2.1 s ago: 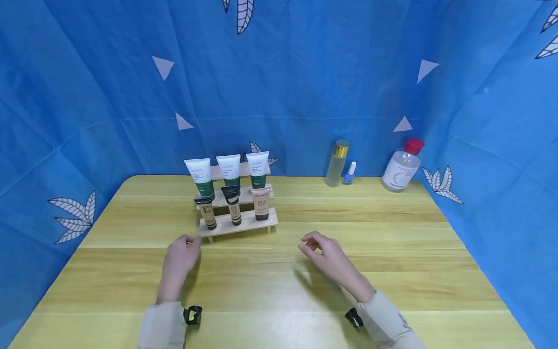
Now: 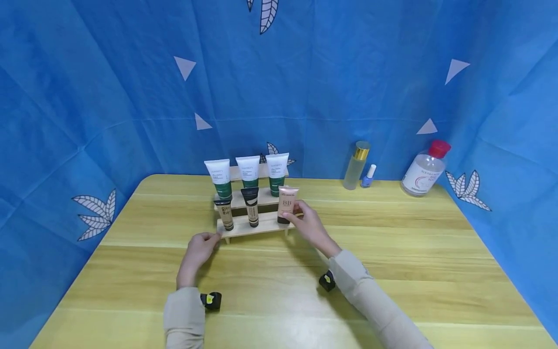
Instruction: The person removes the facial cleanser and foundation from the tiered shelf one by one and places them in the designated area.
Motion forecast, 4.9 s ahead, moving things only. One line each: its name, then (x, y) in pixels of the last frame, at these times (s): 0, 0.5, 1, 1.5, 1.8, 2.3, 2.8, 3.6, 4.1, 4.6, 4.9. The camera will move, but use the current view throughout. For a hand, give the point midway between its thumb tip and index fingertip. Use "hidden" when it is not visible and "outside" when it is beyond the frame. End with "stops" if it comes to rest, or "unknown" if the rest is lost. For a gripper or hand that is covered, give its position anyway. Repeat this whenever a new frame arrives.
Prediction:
pink BB cream tube: (286, 205) (322, 204) (390, 205) (411, 213) (421, 217) (420, 221) stops
right hand: (288, 209) (322, 210) (388, 210) unknown

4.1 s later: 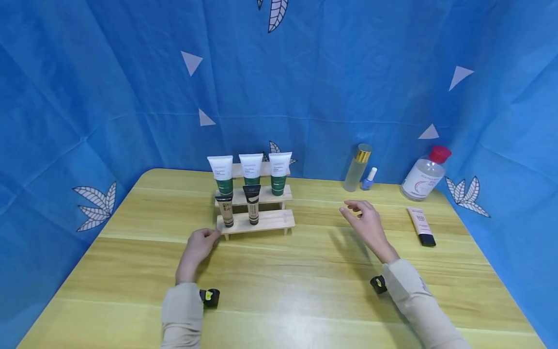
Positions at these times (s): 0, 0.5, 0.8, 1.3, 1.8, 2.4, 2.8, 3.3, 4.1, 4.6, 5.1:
beige tube with black ends: (253, 205) (253, 205) (253, 205) (253, 205) (253, 205) (253, 205) (252, 206) (258, 205) (290, 208) (326, 205) (357, 205)
right hand: (343, 205) (321, 206) (306, 209) (286, 211) (269, 214) (255, 214) (254, 215) (257, 215) (286, 222) (321, 218) (352, 218)

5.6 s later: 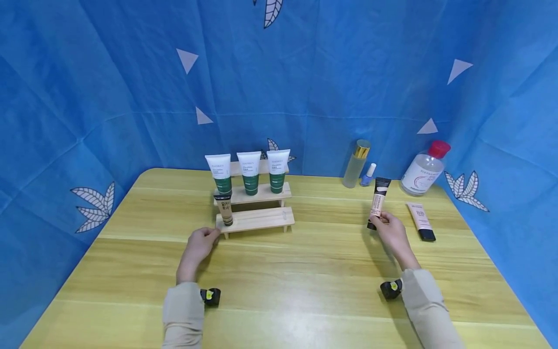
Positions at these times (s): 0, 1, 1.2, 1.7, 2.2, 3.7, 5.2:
beige tube with black ends: (378, 203) (385, 217) stops
right hand: (374, 214) (387, 227) (389, 226) (391, 226) (392, 226) (328, 222) (277, 223)

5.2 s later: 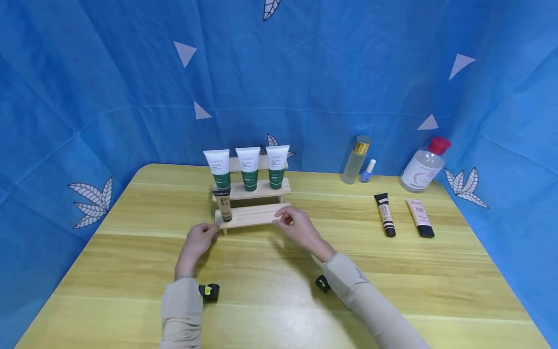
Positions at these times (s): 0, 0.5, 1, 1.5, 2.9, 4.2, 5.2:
small tan foundation tube: (224, 206) (224, 206) (224, 206) (224, 206) (231, 210) (268, 214) (329, 208)
right hand: (277, 219) (260, 220) (244, 219) (234, 212) (233, 213) (266, 225) (327, 217)

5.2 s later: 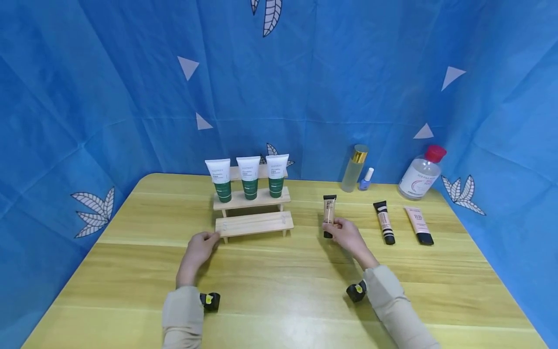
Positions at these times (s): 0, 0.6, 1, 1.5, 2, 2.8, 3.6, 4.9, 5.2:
small tan foundation tube: (329, 215) (347, 215) stops
right hand: (326, 224) (345, 226) (346, 225) (348, 225) (351, 223) (356, 220) (358, 217) (318, 195) (305, 189)

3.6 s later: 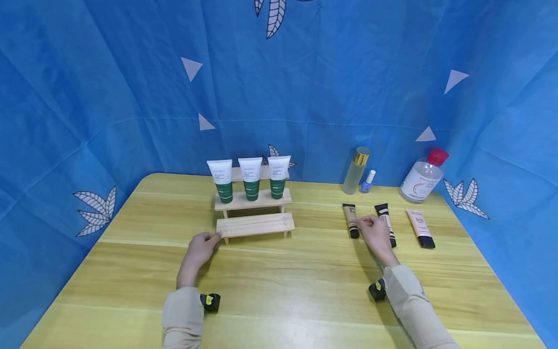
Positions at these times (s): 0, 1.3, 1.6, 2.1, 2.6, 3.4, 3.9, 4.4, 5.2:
white and green cleanser tube: (278, 176) (278, 176) (278, 176) (278, 176) (279, 176) (287, 184) (306, 194) (332, 205) (414, 242)
right hand: (359, 219) (319, 197) (307, 191) (288, 183) (279, 185) (285, 192) (303, 204) (327, 215) (408, 251)

